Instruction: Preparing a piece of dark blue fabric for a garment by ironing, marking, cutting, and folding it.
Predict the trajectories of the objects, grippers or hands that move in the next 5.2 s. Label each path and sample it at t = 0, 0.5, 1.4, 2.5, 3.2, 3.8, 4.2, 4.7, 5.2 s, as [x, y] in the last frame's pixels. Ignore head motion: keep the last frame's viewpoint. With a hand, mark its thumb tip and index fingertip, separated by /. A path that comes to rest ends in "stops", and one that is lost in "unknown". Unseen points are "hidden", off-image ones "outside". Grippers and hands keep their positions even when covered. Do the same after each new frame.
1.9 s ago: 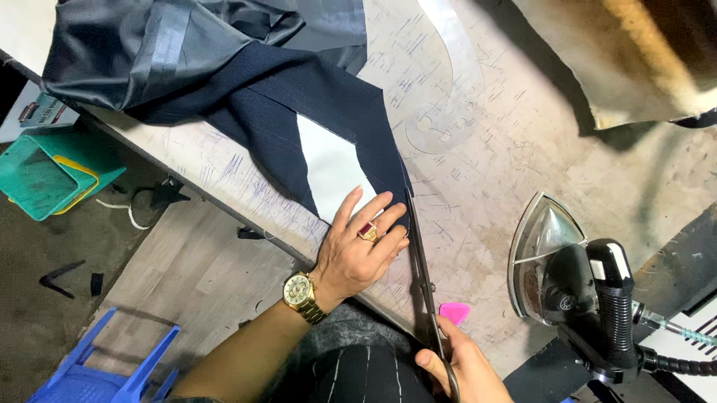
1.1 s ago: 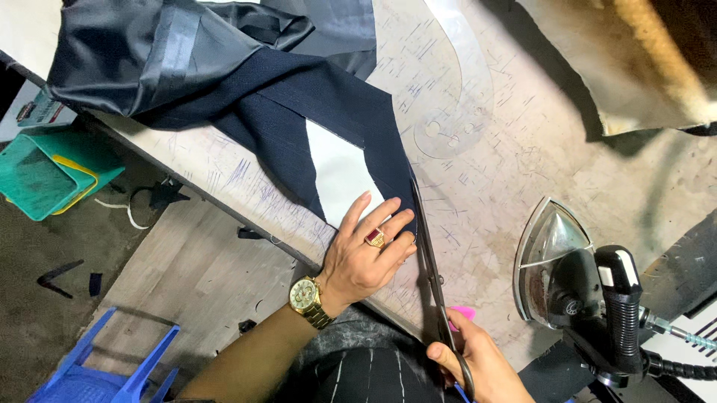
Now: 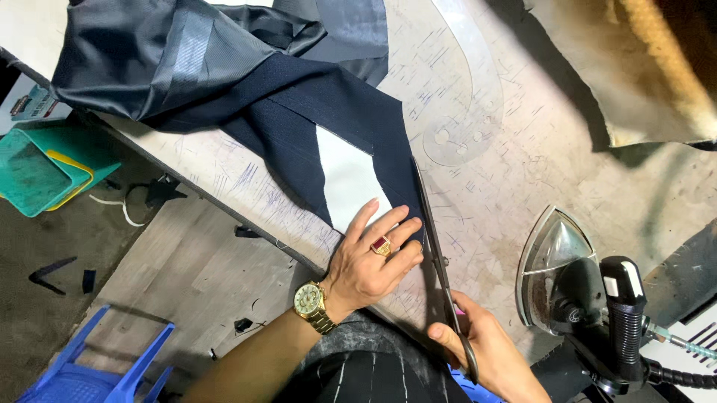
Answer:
large black tailor's scissors: [441, 271] [443, 267] [441, 258] [566, 365] [576, 372] stops
navy sleeve with satin lining and white patch: [282, 114] [280, 110] [281, 107] [356, 179] [386, 164] [380, 188] [378, 215] [381, 215] [361, 184]
left hand: [421, 252]/[414, 247] [421, 254]/[416, 246] [421, 255]/[415, 247] [414, 298]/[415, 288] [366, 70]/[350, 67] [364, 131]/[353, 114] [328, 158]/[323, 151] [355, 133]/[356, 126] [337, 132]/[351, 106]
right hand: [428, 325]/[428, 308] [431, 325]/[432, 309] [427, 306]/[428, 294] [526, 369]/[528, 387] [424, 261]/[441, 256] [363, 289]/[371, 281] [359, 302]/[368, 298] [358, 270]/[376, 265] [433, 298]/[441, 290]

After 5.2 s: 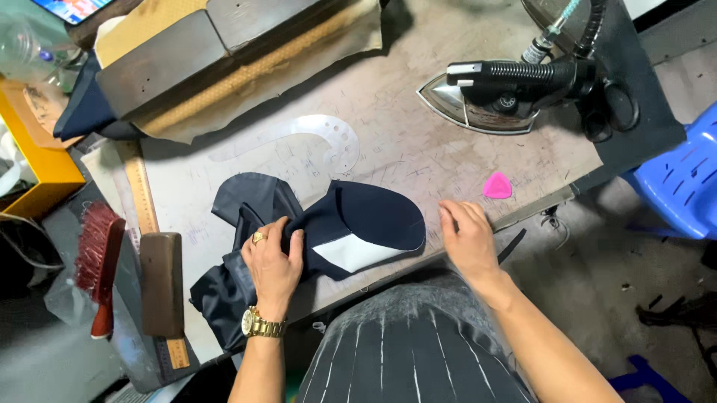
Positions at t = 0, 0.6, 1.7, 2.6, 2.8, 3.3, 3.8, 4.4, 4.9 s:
navy sleeve with satin lining and white patch: [316, 237] [302, 223] [295, 241] [301, 234] [333, 237] [339, 246] [337, 250] [341, 254] [330, 256]
pink tailor's chalk: [497, 186] hidden [348, 250] [345, 256] [294, 244] [320, 228] [329, 227] [262, 199] [194, 170]
left hand: [299, 233]/[288, 219] [320, 241]/[311, 229] [355, 257]/[341, 246] [350, 262]/[344, 252] [303, 246]/[280, 242] [322, 236]/[310, 219] [328, 235]/[328, 216] [360, 217]/[377, 213] [195, 180]/[189, 168]
right hand: [442, 213]/[441, 203] [468, 190]/[468, 172] [371, 222]/[364, 205] [374, 223]/[361, 205] [403, 258]/[387, 267] [395, 236]/[397, 227] [362, 226]/[383, 210] [368, 222]/[386, 208] [375, 233]/[386, 216]

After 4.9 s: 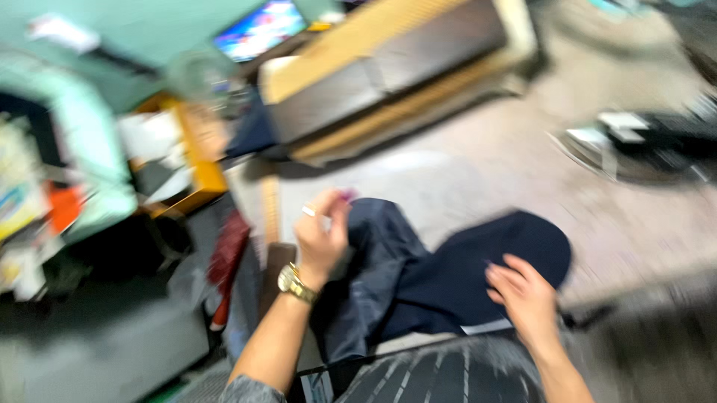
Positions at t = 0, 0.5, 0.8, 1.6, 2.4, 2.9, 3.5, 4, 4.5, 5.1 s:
navy sleeve with satin lining and white patch: [431, 285] [431, 285] [428, 282] [467, 256] stops
clear French curve ruler: [415, 159] [415, 159] [415, 159] [415, 159] [420, 157] [424, 155] [264, 218] [293, 261] stops
dark wooden clapper block: [325, 103] [325, 103] [325, 103] [340, 99] [316, 226] stops
dark wooden clapper block: [437, 47] [437, 47] [437, 47] [437, 47] [389, 96] [585, 226] [600, 214] stops
scorched tan pressing cloth: [403, 103] [403, 103] [403, 103] [403, 103] [403, 103] [403, 103] [384, 85] [417, 268] stops
flat navy sleeve: [251, 129] [251, 129] [251, 129] [251, 129] [251, 129] [251, 129] [251, 129] [251, 129] [371, 110] [374, 137]
grey padded sleeve board: hidden [272, 155] [272, 155] [272, 155] [272, 155] [272, 155] [272, 155] [272, 155] [391, 148] [519, 86]
left hand: [343, 205]/[341, 193] [211, 145]/[214, 152] [274, 209]/[276, 200] [349, 126]/[345, 88] [400, 178]/[396, 160] [373, 176]/[376, 167] [321, 224]/[314, 215] [340, 198]/[332, 185] [287, 174]/[288, 176] [237, 178]/[237, 204]
right hand: [492, 275]/[502, 257] [574, 250]/[606, 244] [533, 245]/[535, 256] [510, 178]/[513, 162] [404, 138]/[401, 106] [574, 247]/[593, 229] [448, 196]/[454, 194] [546, 73]/[569, 74] [537, 108]/[535, 96] [489, 168]/[493, 165]

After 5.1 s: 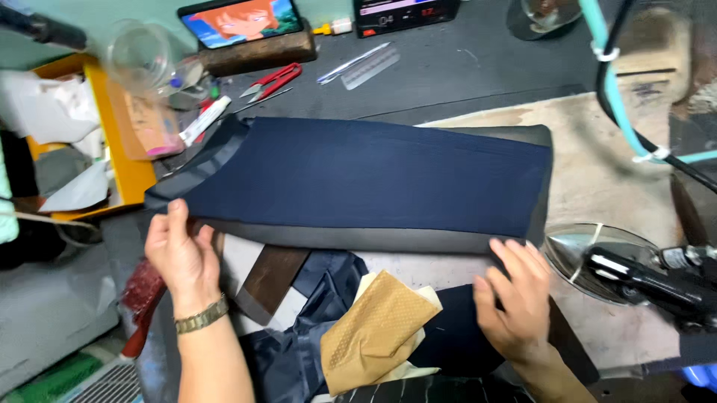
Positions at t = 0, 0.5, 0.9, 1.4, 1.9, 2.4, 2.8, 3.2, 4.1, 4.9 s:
dark wooden clapper block: [270, 282] [270, 282] [270, 282] [270, 282] [270, 282] [270, 282] [280, 275] [290, 268] [236, 272] [322, 173]
scorched tan pressing cloth: [375, 330] [375, 330] [389, 334] [412, 353] [431, 367] [435, 343] [444, 202] [410, 197] stops
flat navy sleeve: [358, 177] [321, 192] [229, 173] stops
steam iron with black handle: [633, 274] [633, 274] [633, 274] [633, 274] [633, 274] [633, 274] [633, 274] [629, 275] [640, 280] [481, 198]
left hand: [180, 200]/[176, 235] [152, 225]/[177, 236] [383, 307]/[373, 313] [416, 338]/[400, 341] outside/[453, 382] [387, 367]/[360, 379] [387, 132]/[386, 87] [282, 268]/[271, 251] [263, 287]/[210, 272] [340, 203]/[321, 174]
right hand: [480, 277]/[484, 273] [505, 232]/[505, 219] [415, 311]/[414, 291] [460, 286]/[470, 258] [461, 382]/[454, 365] [522, 355]/[518, 348] [595, 83]/[658, 26] [622, 297]/[660, 264] [642, 261]/[636, 242] [442, 178]/[494, 170]

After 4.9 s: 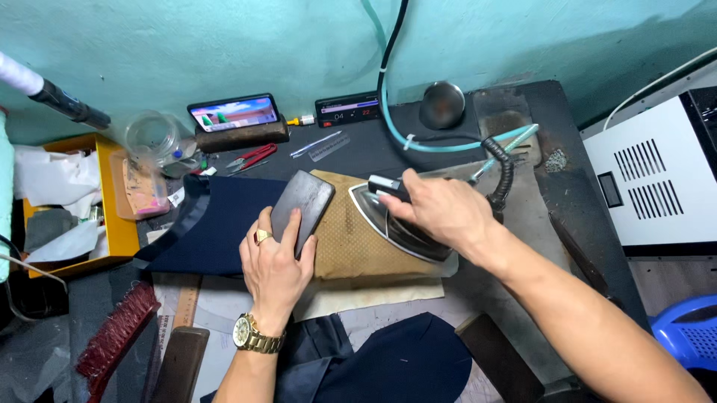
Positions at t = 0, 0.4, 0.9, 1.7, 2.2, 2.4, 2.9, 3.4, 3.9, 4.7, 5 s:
steam iron with black handle: [412, 218] [422, 207] [426, 204] [437, 202] [444, 202] [450, 204] [499, 223] [416, 234] [440, 216] [418, 224] [426, 213]
right hand: [383, 201]/[417, 198] [399, 178]/[434, 178] [402, 173]/[436, 174] [419, 167]/[451, 171] [425, 165]/[456, 171] [432, 165]/[463, 171] [492, 161]/[496, 185] [393, 187]/[423, 184] [435, 160]/[468, 160] [389, 183]/[416, 183] [401, 158]/[430, 159]

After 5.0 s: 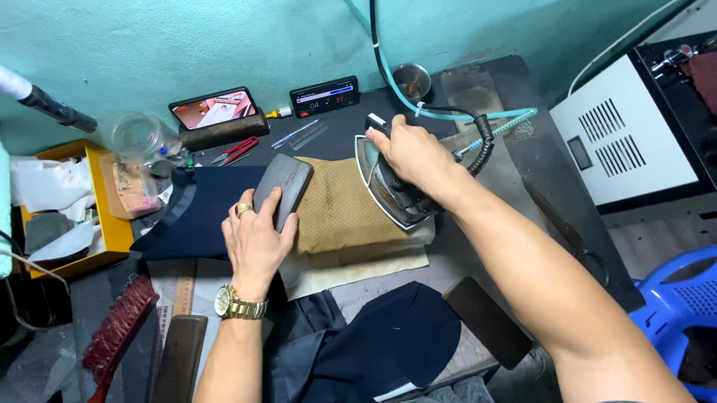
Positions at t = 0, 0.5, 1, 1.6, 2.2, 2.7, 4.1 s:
navy sleeve with satin lining and white patch: [345, 341] [345, 341] [345, 341] [345, 341] [345, 341] [342, 361] outside
dark wooden clapper block: [280, 191] [351, 183] [384, 176] [375, 136] stops
dark wooden clapper block: [487, 322] [487, 322] [487, 322] [487, 322] [487, 322] [489, 301] outside
scorched tan pressing cloth: [342, 218] [342, 218] [342, 218] [342, 218] [324, 158] [326, 171] [326, 171]
flat navy sleeve: [196, 213] [196, 213] [196, 213] [196, 213] [203, 190] [207, 201] [207, 201]
grey padded sleeve board: hidden hidden [430, 195] [430, 195] [410, 131] hidden hidden
steam iron with black handle: [401, 181] [420, 173] [494, 182] [524, 203] [522, 194] [530, 198] [530, 198]
left hand: [292, 217]/[277, 192] [377, 199]/[351, 180] [412, 192]/[386, 174] [334, 264]/[305, 270] [333, 179]/[320, 193] [255, 372]/[257, 364] outside
right hand: [371, 131]/[401, 132] [400, 129]/[420, 127] [491, 144]/[496, 156] [520, 170]/[531, 188] [528, 231]/[530, 199] [484, 325]/[478, 301] outside

